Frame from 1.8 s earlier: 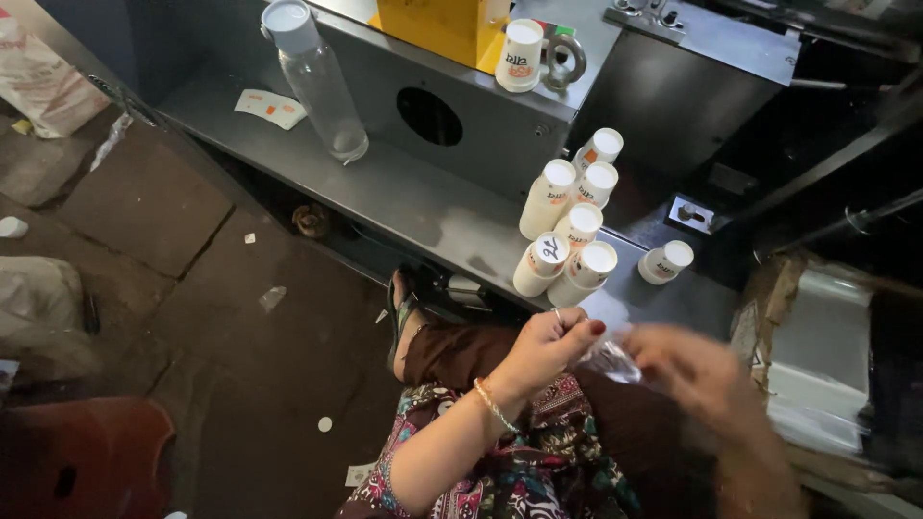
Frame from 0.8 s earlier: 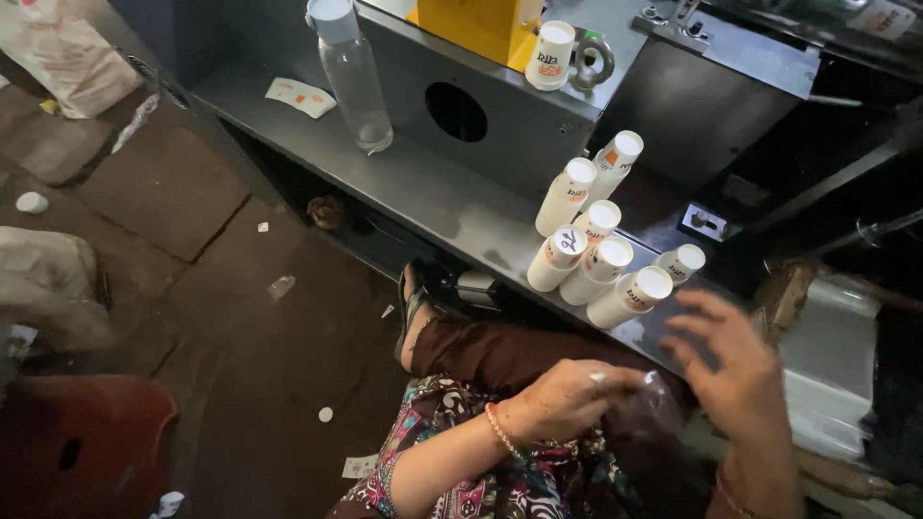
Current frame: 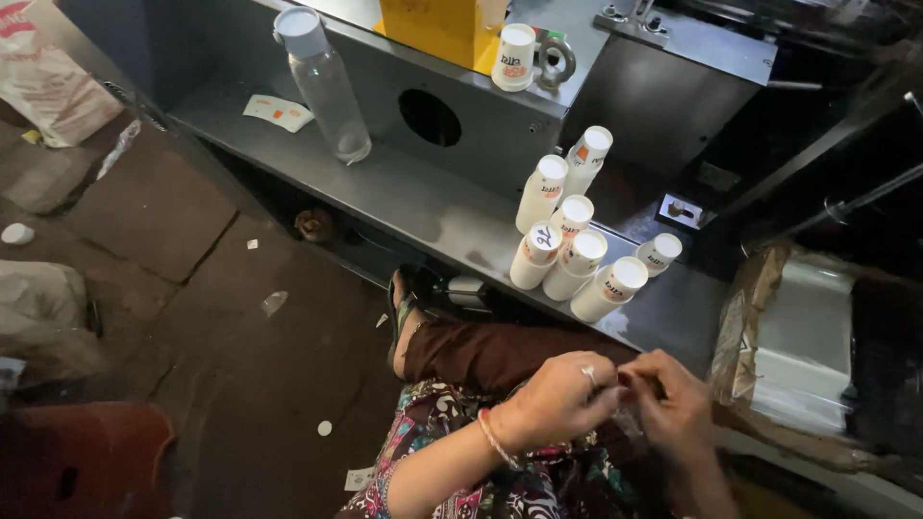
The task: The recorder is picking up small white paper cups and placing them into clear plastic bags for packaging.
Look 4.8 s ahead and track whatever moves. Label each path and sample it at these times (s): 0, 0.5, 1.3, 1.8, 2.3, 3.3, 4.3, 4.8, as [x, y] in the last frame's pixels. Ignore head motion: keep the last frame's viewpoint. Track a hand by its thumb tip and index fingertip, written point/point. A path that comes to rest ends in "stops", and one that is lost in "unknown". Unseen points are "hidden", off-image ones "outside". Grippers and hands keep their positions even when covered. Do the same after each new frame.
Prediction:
stack of white paper cups: [610, 288] [624, 293] [606, 458] [594, 455] hidden hidden hidden hidden
stack of white paper cups: [571, 216] [571, 216] [571, 216] [571, 216] [571, 216] [571, 216] [568, 223] [608, 285]
clear plastic bag: [629, 418] [692, 383] [604, 436] [588, 457] hidden hidden hidden hidden
clear plastic bag: hidden hidden hidden hidden hidden [670, 437] [631, 405] [639, 443]
left hand: [620, 397]/[608, 393] [596, 302]/[600, 297] [613, 342]/[619, 336] [650, 429]/[647, 405] [644, 390]/[639, 391] [643, 379]/[646, 381] [596, 386]/[595, 385] [604, 399]/[604, 393]
right hand: [623, 376]/[623, 375] [659, 273]/[656, 272] [619, 388]/[613, 378] [644, 453]/[656, 431] [828, 448]/[832, 443] [695, 422]/[697, 420] [578, 217]/[589, 205] [642, 300]/[651, 282]

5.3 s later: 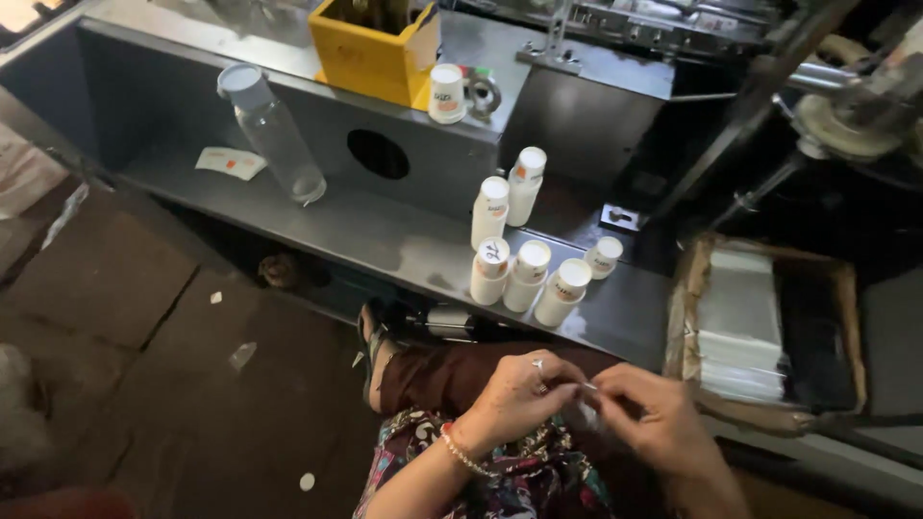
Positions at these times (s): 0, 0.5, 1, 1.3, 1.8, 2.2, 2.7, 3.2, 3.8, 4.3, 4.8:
stack of white paper cups: [562, 293] [562, 293] [562, 293] [562, 293] [568, 344] [572, 449] [580, 444] hidden hidden hidden hidden
clear plastic bag: [591, 418] [604, 449] [600, 410] [625, 365] [599, 324] [571, 430] [577, 447] hidden hidden hidden hidden
left hand: [575, 392]/[582, 380] [563, 378]/[575, 360] [584, 394]/[567, 396] [569, 341]/[575, 337] [534, 340]/[536, 343] [572, 345]/[579, 342] [628, 425]/[623, 406] [659, 432]/[663, 425] [652, 435]/[662, 436] unknown
right hand: [603, 400]/[600, 391] [599, 391]/[587, 388] [582, 370]/[583, 368] [607, 314]/[601, 316] [568, 326]/[569, 313] [579, 386]/[577, 380] [631, 433]/[630, 413] [868, 476]/[864, 467] outside unknown

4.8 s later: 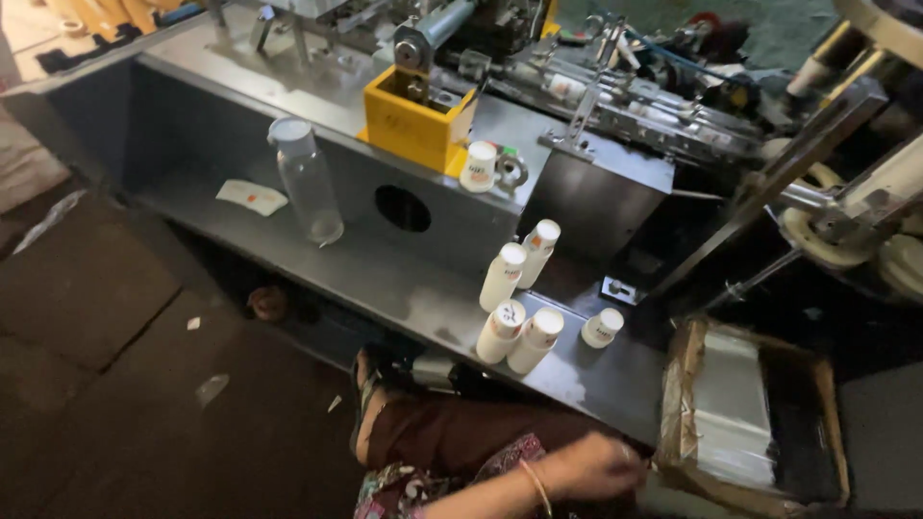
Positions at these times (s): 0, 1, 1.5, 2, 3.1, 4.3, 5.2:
short stack of white paper cups: [601, 327] [601, 327] [601, 327] [601, 327] hidden hidden [577, 356]
tall stack of white paper cups: hidden [571, 372] [560, 353] [547, 352] [587, 403] [561, 364] [543, 377]
left hand: [637, 482]/[640, 477] [561, 417]/[547, 379] [524, 408]/[530, 395] [533, 404]/[546, 384] [542, 375]/[549, 364] [550, 388]/[548, 396] [558, 402]/[561, 424]
right hand: [872, 373]/[866, 344] [602, 402]/[599, 365] [578, 387]/[584, 349] [572, 390]/[578, 351] [585, 440]/[592, 406] [565, 386]/[572, 343] [580, 384]/[584, 346]

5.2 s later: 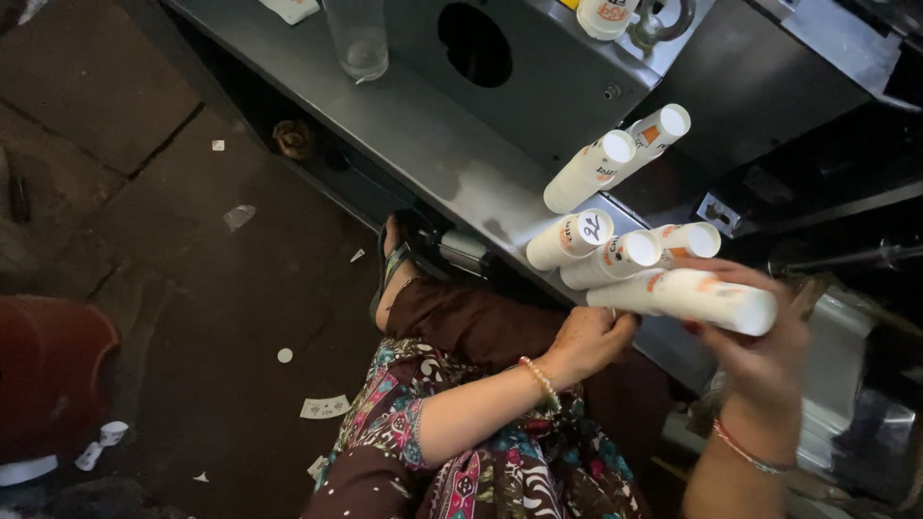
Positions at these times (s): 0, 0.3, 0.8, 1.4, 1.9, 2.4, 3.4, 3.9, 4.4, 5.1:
short stack of white paper cups: [721, 301] [778, 317] [706, 295] [718, 262] stops
tall stack of white paper cups: [635, 296] [654, 284] [654, 284] [654, 284] [654, 284] [654, 284] [654, 284] [599, 348] [661, 432] hidden
clear plastic bag: hidden hidden hidden [835, 354] [794, 403] [691, 442] [721, 378] [604, 378] [659, 421] hidden
left hand: [637, 320]/[629, 339] [624, 349]/[620, 348] [591, 344]/[592, 334] [581, 342]/[588, 330] [666, 344]/[658, 348] [671, 372]/[687, 366] [663, 341]/[667, 337] [583, 302]/[585, 299] [669, 388]/[677, 370] [661, 358]/[659, 359]
right hand: [695, 325]/[718, 278] [753, 337]/[798, 298] [682, 300]/[735, 291] [796, 353]/[814, 334] [834, 405]/[833, 403] [701, 389]/[691, 372] [717, 310]/[712, 304] [625, 297]/[628, 289] [746, 360]/[756, 357] [834, 429]/[823, 421]

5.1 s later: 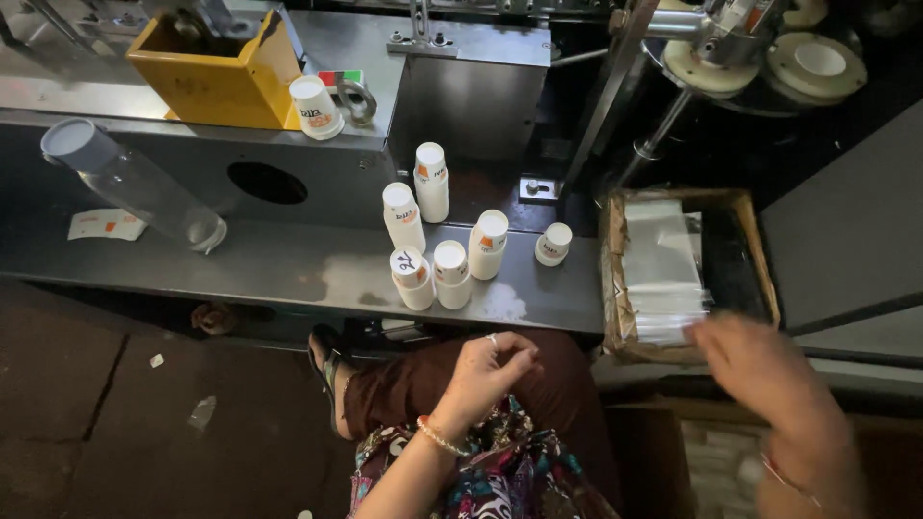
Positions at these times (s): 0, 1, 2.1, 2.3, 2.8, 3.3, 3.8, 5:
stack of white paper cups: [487, 244] [487, 244] [487, 244] [487, 244] [487, 244] [502, 309] [513, 431] hidden
clear plastic bag: hidden [552, 380] [526, 396] [537, 393] [534, 392] [524, 314] [508, 418] hidden
left hand: [530, 354]/[534, 355] [508, 334]/[514, 330] [493, 371]/[499, 345] [490, 353]/[497, 343] [511, 385]/[500, 384] [466, 318]/[469, 319] [479, 323]/[484, 314] [505, 365]/[502, 344]
right hand: [691, 332]/[689, 328] [568, 361]/[567, 359] [519, 384]/[506, 375] [547, 361]/[541, 365] [517, 336]/[516, 338] [513, 267]/[501, 280] [496, 361]/[488, 358] [522, 258]/[523, 248]

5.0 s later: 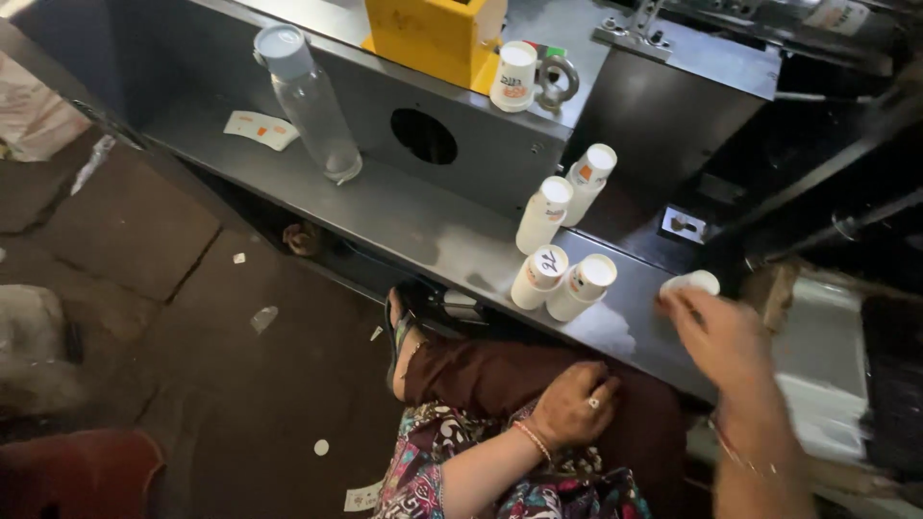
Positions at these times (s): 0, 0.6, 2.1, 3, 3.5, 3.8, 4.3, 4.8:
stack of white paper cups: [587, 182] [626, 256] [625, 313] [625, 313] [625, 313] [625, 313] [588, 409] [625, 466]
clear plastic bag: hidden hidden [809, 348] outside [656, 466] [679, 397] [598, 437] [625, 462]
left hand: [610, 403]/[616, 382] [601, 398]/[607, 378] [632, 412]/[635, 407] [642, 414]/[668, 396] [648, 439]/[629, 428] [631, 387]/[632, 382] [571, 359]/[572, 355] [629, 391]/[635, 381]
right hand: [674, 302]/[674, 290] [596, 288]/[606, 264] [783, 369]/[793, 361] [650, 435]/[660, 412] [645, 401]/[645, 401] [662, 341]/[658, 344] [622, 343]/[614, 337] [666, 387]/[664, 381]

